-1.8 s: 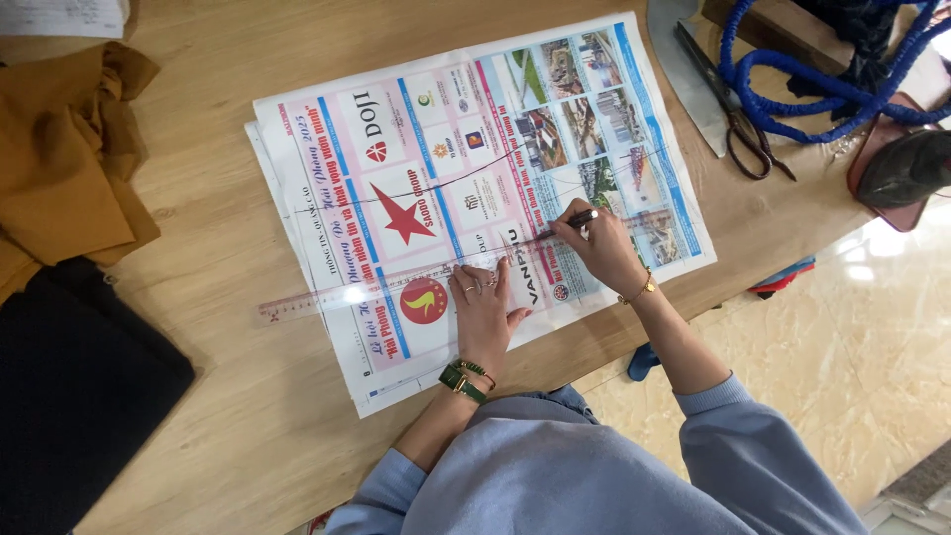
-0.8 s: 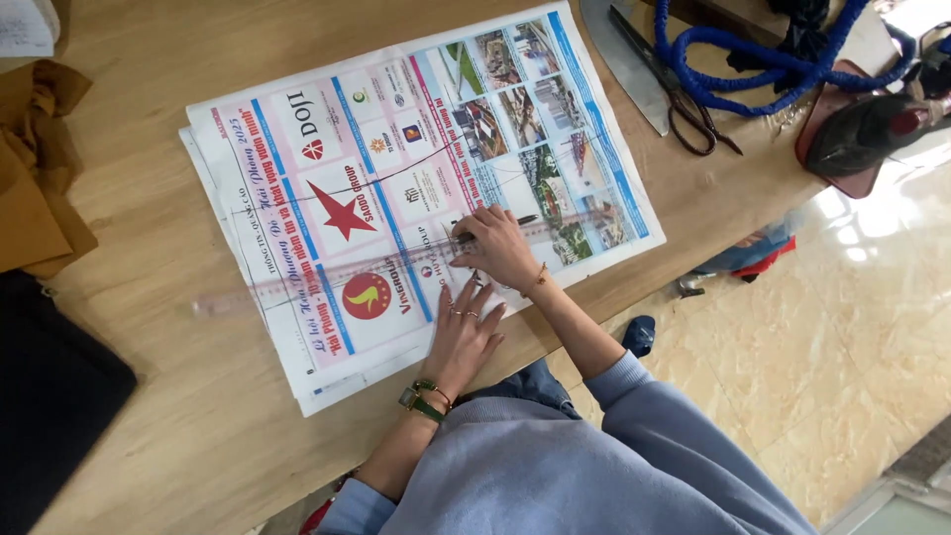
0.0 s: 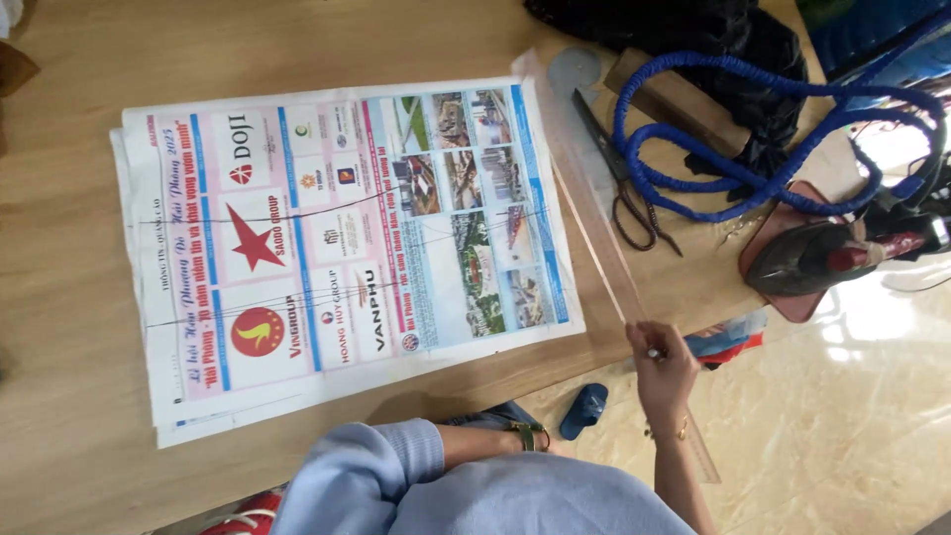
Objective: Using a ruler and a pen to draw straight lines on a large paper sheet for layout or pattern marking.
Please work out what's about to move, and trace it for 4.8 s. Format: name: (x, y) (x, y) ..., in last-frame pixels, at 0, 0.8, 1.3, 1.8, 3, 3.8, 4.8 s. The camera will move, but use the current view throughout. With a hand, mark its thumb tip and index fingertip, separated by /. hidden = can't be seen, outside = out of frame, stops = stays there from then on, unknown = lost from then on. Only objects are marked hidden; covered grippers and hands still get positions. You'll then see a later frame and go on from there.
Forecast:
clear plastic ruler: (615, 275) (552, 313) (549, 316) (577, 313) (600, 347) (609, 364) (597, 343)
black pen: (651, 351) (621, 444) (606, 461) (619, 425) (636, 471) (637, 498) (632, 472)
newspaper sheet with red star and logos: (351, 248) (351, 248) (351, 248) (351, 248) (366, 218) (374, 221) (374, 221)
left hand: (597, 469)/(592, 469) (599, 503)/(582, 492) (596, 505)/(589, 503) (509, 304)/(503, 267) (526, 319)/(546, 302) outside outside
right hand: (631, 330)/(640, 329) (612, 425)/(593, 435) (594, 444)/(582, 444) (612, 409)/(596, 408) (630, 451)/(614, 456) (631, 476)/(616, 479) (625, 455)/(611, 458)

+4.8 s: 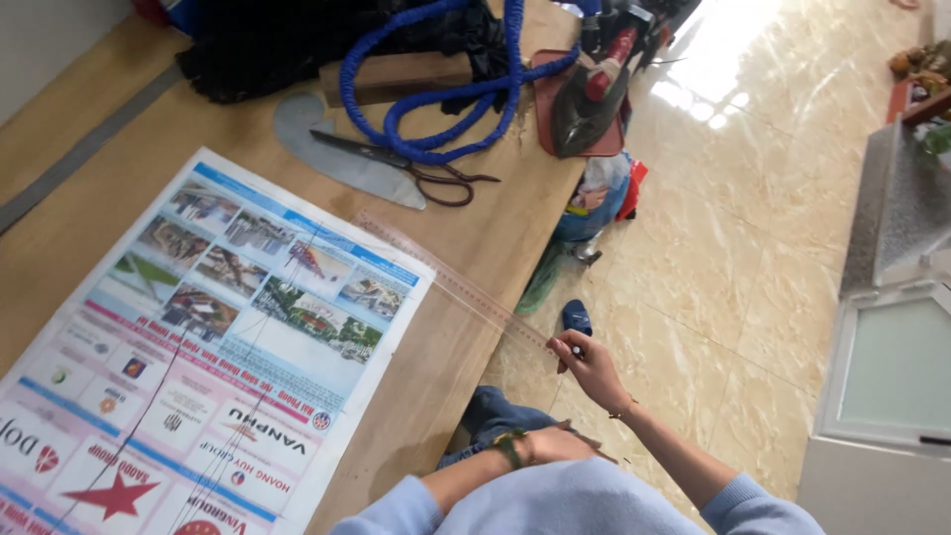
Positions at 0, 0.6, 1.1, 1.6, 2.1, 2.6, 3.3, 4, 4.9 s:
clear plastic ruler: (464, 291) (458, 289) (450, 285) (467, 285) (462, 286) (480, 307) (489, 314) stops
black pen: (569, 348) (560, 333) (558, 323) (564, 323) (562, 331) (582, 346) (537, 322) (536, 323) (383, 226)
left hand: (598, 482)/(618, 470) (616, 437)/(602, 445) (572, 427)/(580, 407) (531, 374)/(517, 397) (401, 339)/(385, 317) (416, 293)/(390, 261) (424, 301)/(399, 269) (424, 299)/(399, 270) (436, 293)/(398, 277)
right hand: (553, 343)/(550, 353) (543, 330)/(537, 338) (543, 320)/(538, 329) (548, 319)/(542, 330) (543, 325)/(552, 342) (564, 344)/(575, 361) (524, 325)/(524, 317) (520, 324)/(521, 319) (364, 238)/(372, 234)

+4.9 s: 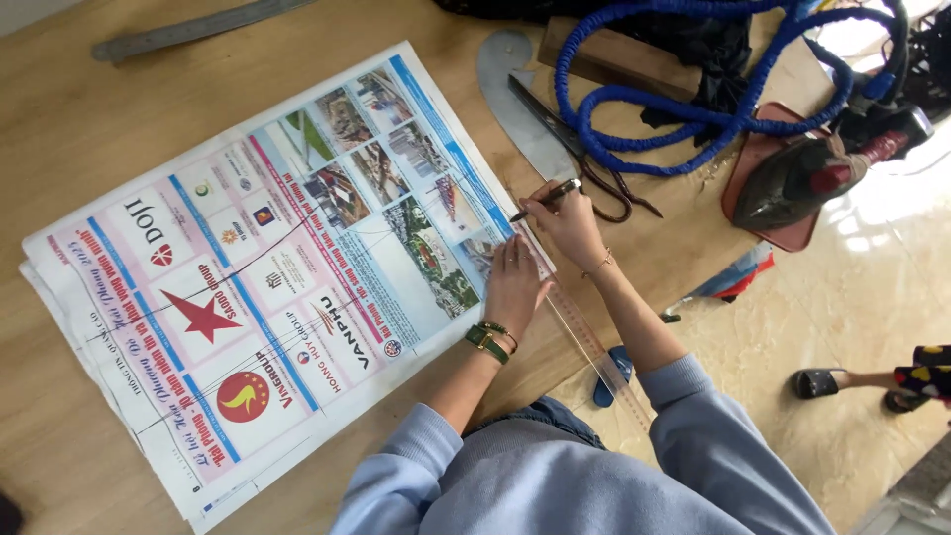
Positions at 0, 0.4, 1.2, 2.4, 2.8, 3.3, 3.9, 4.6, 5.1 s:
clear plastic ruler: (585, 336) (586, 337) (608, 314) (597, 328) (585, 334) (575, 329) (593, 317) (363, 198) (431, 338)
black pen: (545, 201) (557, 190) (651, 381) (645, 398) (629, 391) (616, 384) (632, 377) (629, 358) (609, 321)
newspaper sheet with red star and logos: (297, 276) (297, 276) (299, 273) (301, 289) (305, 296) stops
left hand: (549, 284)/(525, 252) (549, 284)/(525, 246) (547, 296)/(526, 250) (523, 284)/(526, 269) (518, 291)/(523, 275) (517, 293)/(520, 280) (532, 307)/(529, 296) (352, 155)/(358, 139) (478, 302)/(487, 270)
right hand: (522, 202)/(530, 202) (535, 203)/(544, 207) (630, 372)/(636, 353) (623, 397)/(632, 367) (615, 397)/(620, 363) (601, 384)/(602, 357) (606, 378)/(620, 346) (614, 357)/(599, 333) (604, 314)/(588, 305)

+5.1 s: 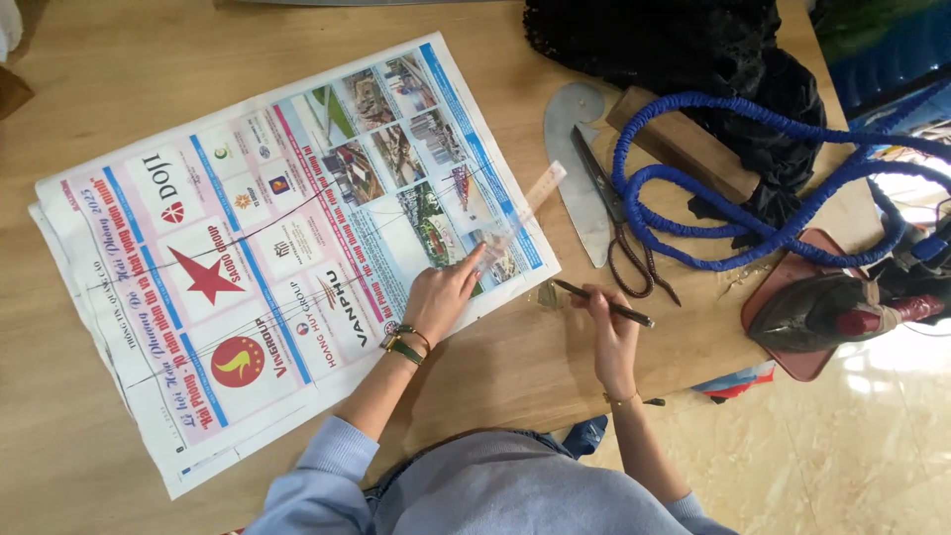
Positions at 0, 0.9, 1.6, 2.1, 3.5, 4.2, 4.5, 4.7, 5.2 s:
clear plastic ruler: (423, 309) (416, 309) (413, 307) (413, 307) (451, 94) (505, 232) (521, 260) stops
black pen: (603, 303) (573, 232) (563, 227) (560, 223) (587, 311) (568, 332) (594, 314) (604, 283) (568, 246)
left hand: (475, 278)/(486, 246) (468, 267)/(476, 244) (467, 266)/(472, 246) (469, 265)/(471, 247) (445, 77)/(455, 91) (530, 257)/(503, 208) (526, 259)/(503, 211) (528, 259)/(502, 210) (529, 273)/(502, 209)
right hand: (598, 295)/(584, 286) (560, 225)/(559, 223) (551, 221)/(549, 220) (546, 221)/(544, 218) (558, 310)/(566, 303) (550, 326)/(554, 326) (587, 306)/(576, 288) (591, 271)/(587, 272) (562, 238)/(553, 240)

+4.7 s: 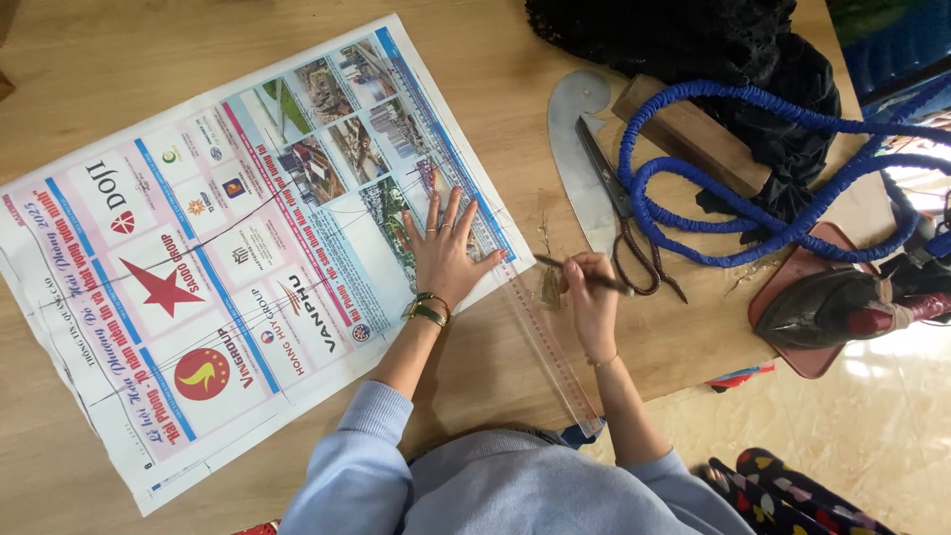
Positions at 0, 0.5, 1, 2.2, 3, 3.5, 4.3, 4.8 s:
clear plastic ruler: (498, 256) (499, 255) (502, 257) (621, 129) stops
black pen: (584, 275) (545, 238) (573, 282) (572, 190) (551, 201) (554, 194) (557, 199) (563, 193)
left hand: (505, 252)/(475, 202) (506, 267)/(475, 200) (508, 263)/(476, 199) (497, 257)/(460, 231) (491, 249)/(457, 224) stops
right hand: (570, 264)/(566, 264) (538, 229)/(530, 232) (553, 281)/(557, 289) (562, 180)/(537, 201) (518, 217)/(528, 212) (519, 205)/(528, 201) (517, 206)/(527, 205) (524, 195)/(535, 199)

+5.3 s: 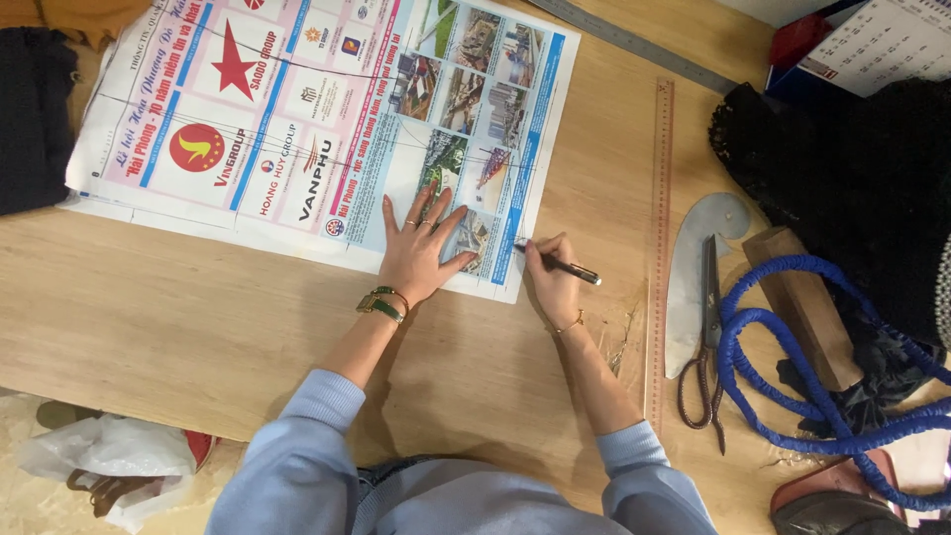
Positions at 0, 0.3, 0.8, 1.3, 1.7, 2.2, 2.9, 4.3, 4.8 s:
black pen: (559, 265) (560, 264) (564, 263) (557, 263) (569, 274) (531, 347) (538, 340) (446, 287) (501, 353)
newspaper sheet with red star and logos: (333, 114) (333, 114) (333, 114) (333, 114) (333, 114) (331, 122) (315, 130) hidden (75, 42)
left hand: (476, 253)/(467, 210) (476, 253)/(466, 209) (474, 253)/(465, 209) (474, 254)/(465, 210) (477, 253)/(464, 211) (459, 301)/(484, 274) (319, 175)/(306, 157) unknown
right hand: (527, 244)/(536, 252) (528, 243)/(538, 251) (535, 242)/(543, 250) (519, 244)/(532, 252) (568, 239)/(553, 227) (513, 322)/(526, 313) (537, 307)/(540, 318) (420, 268)/(444, 270) (532, 307)/(544, 301)

